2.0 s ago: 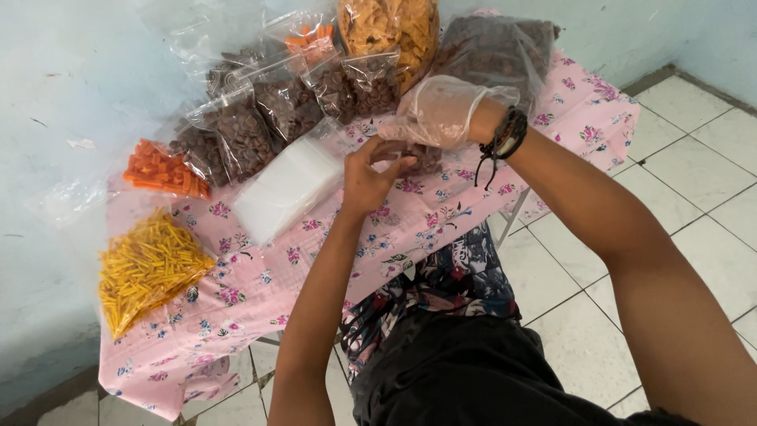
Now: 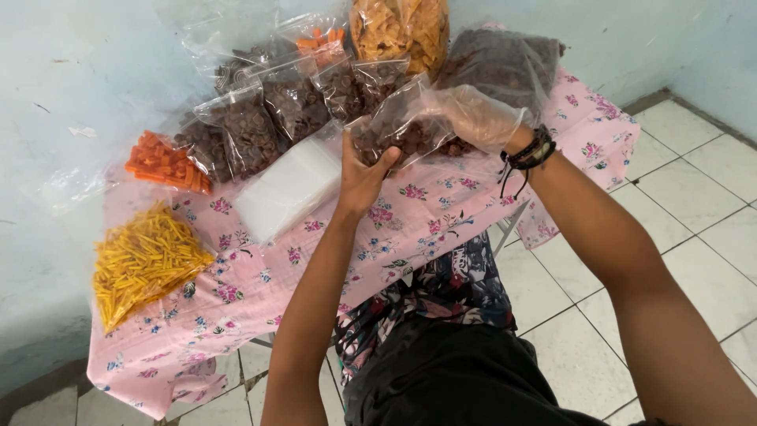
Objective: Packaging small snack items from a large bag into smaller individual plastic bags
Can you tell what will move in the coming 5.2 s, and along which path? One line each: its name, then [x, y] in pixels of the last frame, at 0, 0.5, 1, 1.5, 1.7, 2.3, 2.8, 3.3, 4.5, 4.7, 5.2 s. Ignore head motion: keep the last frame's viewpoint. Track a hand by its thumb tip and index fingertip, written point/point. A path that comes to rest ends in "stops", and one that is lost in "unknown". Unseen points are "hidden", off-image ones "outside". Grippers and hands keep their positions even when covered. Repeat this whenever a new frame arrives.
small clear zip bag of brown snacks: [390, 125] [389, 126] [388, 126] [387, 129] [394, 133] [406, 133] [402, 152] [405, 155] [407, 158] stops
left hand: [398, 151]/[371, 127] [403, 154]/[372, 123] [399, 155]/[367, 121] [398, 153]/[372, 127] [403, 155]/[377, 129] [419, 166]/[345, 110] [419, 178]/[381, 114] [419, 187]/[394, 123] [420, 181]/[403, 131] stops
right hand: [446, 96]/[421, 77] [450, 101]/[447, 78] [438, 123]/[436, 134] [421, 150]/[421, 146] [424, 150]/[422, 142] [435, 130]/[437, 127] [435, 149]/[434, 130] [425, 158]/[434, 130] [442, 134]/[445, 121] [441, 140]/[445, 123] [433, 152]/[434, 138]

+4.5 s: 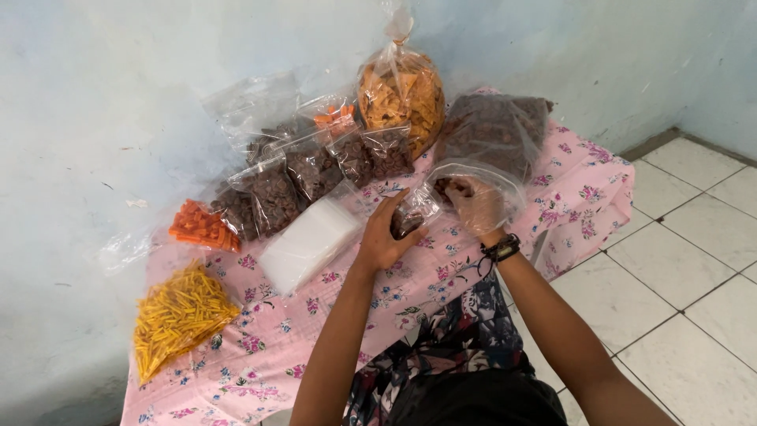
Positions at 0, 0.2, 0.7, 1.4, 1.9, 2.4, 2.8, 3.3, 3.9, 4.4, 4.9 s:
left hand: [427, 233]/[409, 190] [427, 234]/[409, 192] [429, 234]/[410, 192] [428, 241]/[411, 193] [429, 240]/[411, 194] [431, 245]/[413, 195] [431, 244]/[409, 192] [431, 241]/[406, 191] [435, 249]/[413, 194] [428, 233]/[403, 188] [426, 231]/[405, 189]
right hand: [446, 189]/[448, 178] [445, 195]/[448, 180] [440, 206]/[440, 193] [440, 196]/[443, 188] [449, 192]/[450, 182] [442, 205]/[437, 192] [428, 209]/[418, 191] [426, 206]/[422, 189] [425, 206]/[416, 208] [448, 186]/[445, 181] [426, 213]/[437, 202]

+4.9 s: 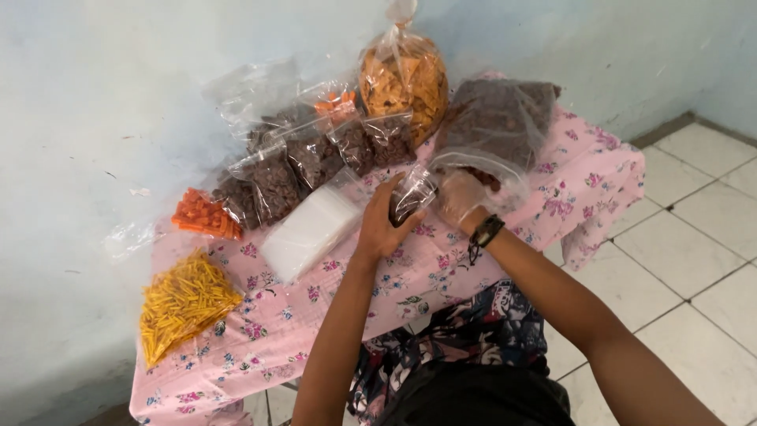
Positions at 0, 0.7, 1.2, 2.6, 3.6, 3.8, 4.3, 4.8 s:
small clear zip bag of brown snacks: [412, 198] [421, 210] [424, 211] [422, 203] stops
left hand: [424, 217]/[404, 175] [433, 233]/[419, 185] [433, 236]/[421, 189] [436, 228]/[420, 182] [433, 227]/[419, 184] stops
right hand: [426, 200]/[438, 188] [442, 186]/[451, 170] [434, 203]/[436, 192] [440, 189]/[442, 175] [459, 181]/[452, 172] [455, 181]/[452, 173] [443, 195]/[444, 190] [444, 192]/[447, 178]

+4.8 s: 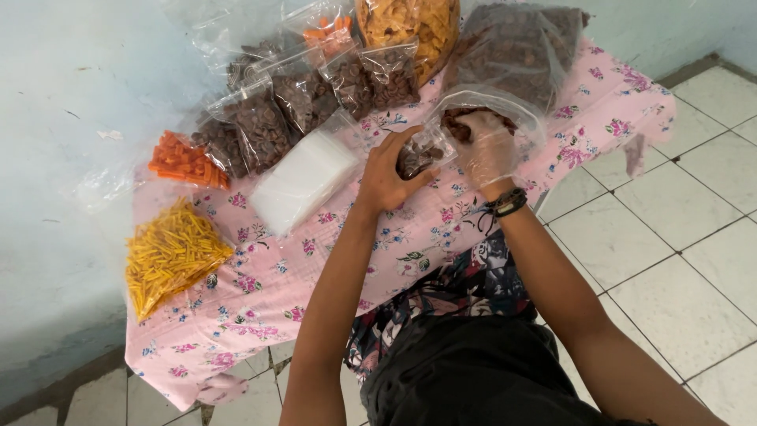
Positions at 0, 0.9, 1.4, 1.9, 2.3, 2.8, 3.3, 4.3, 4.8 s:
right hand: [451, 138]/[455, 121] [455, 138]/[454, 133] [458, 141]/[472, 126] [451, 116]/[456, 118] [467, 137]/[477, 133] [455, 142]/[470, 126] [453, 136]/[460, 121] [446, 140]/[450, 128] [444, 150]/[446, 140]

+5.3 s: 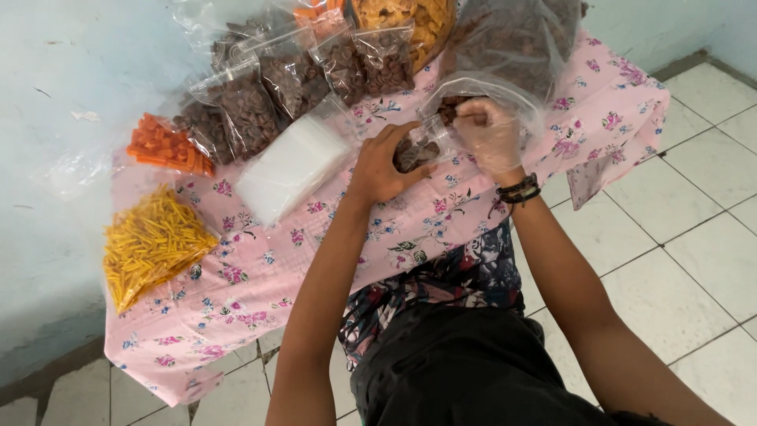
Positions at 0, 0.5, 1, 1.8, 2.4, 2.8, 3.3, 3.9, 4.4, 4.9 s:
small clear zip bag of brown snacks: [419, 148] [419, 144] [418, 145] [419, 149] [421, 153] [419, 150] [379, 123] [411, 134] [419, 140] [419, 139]
left hand: [431, 173]/[420, 123] [433, 168]/[419, 120] [431, 165]/[418, 120] [432, 170]/[422, 124] [434, 177]/[426, 129] [432, 172]/[425, 127] [380, 122]/[378, 94] [425, 152]/[409, 110] [433, 161]/[419, 113] [432, 159]/[418, 115]
right hand: [454, 120]/[458, 104] [441, 127]/[443, 115] [453, 119]/[454, 108] [444, 139]/[450, 113] [437, 152]/[445, 134] [456, 120]/[466, 112] [423, 133]/[440, 118] [445, 124]/[452, 115] [450, 126]/[448, 116] [452, 126]/[446, 112]

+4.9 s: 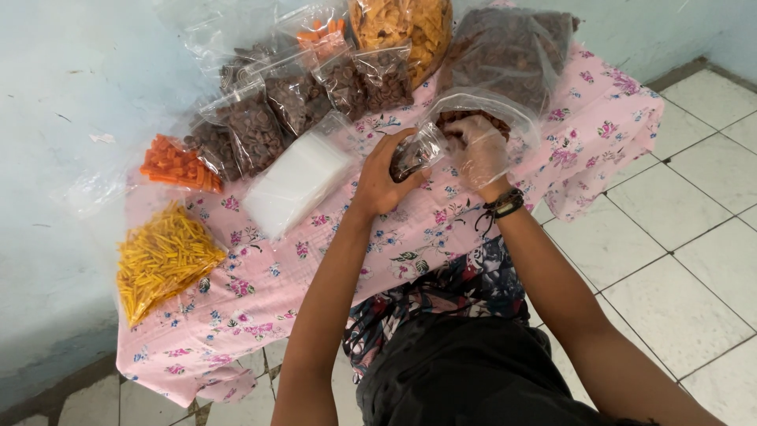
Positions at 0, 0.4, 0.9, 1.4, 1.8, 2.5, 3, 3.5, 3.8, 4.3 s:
right hand: [449, 141]/[444, 127] [454, 142]/[447, 125] [447, 142]/[443, 130] [438, 141]/[439, 129] [436, 136]/[440, 131] [438, 137]/[440, 130] [433, 140]/[439, 134] [438, 137]/[441, 138] [438, 134]/[437, 127] [448, 122]/[454, 116]

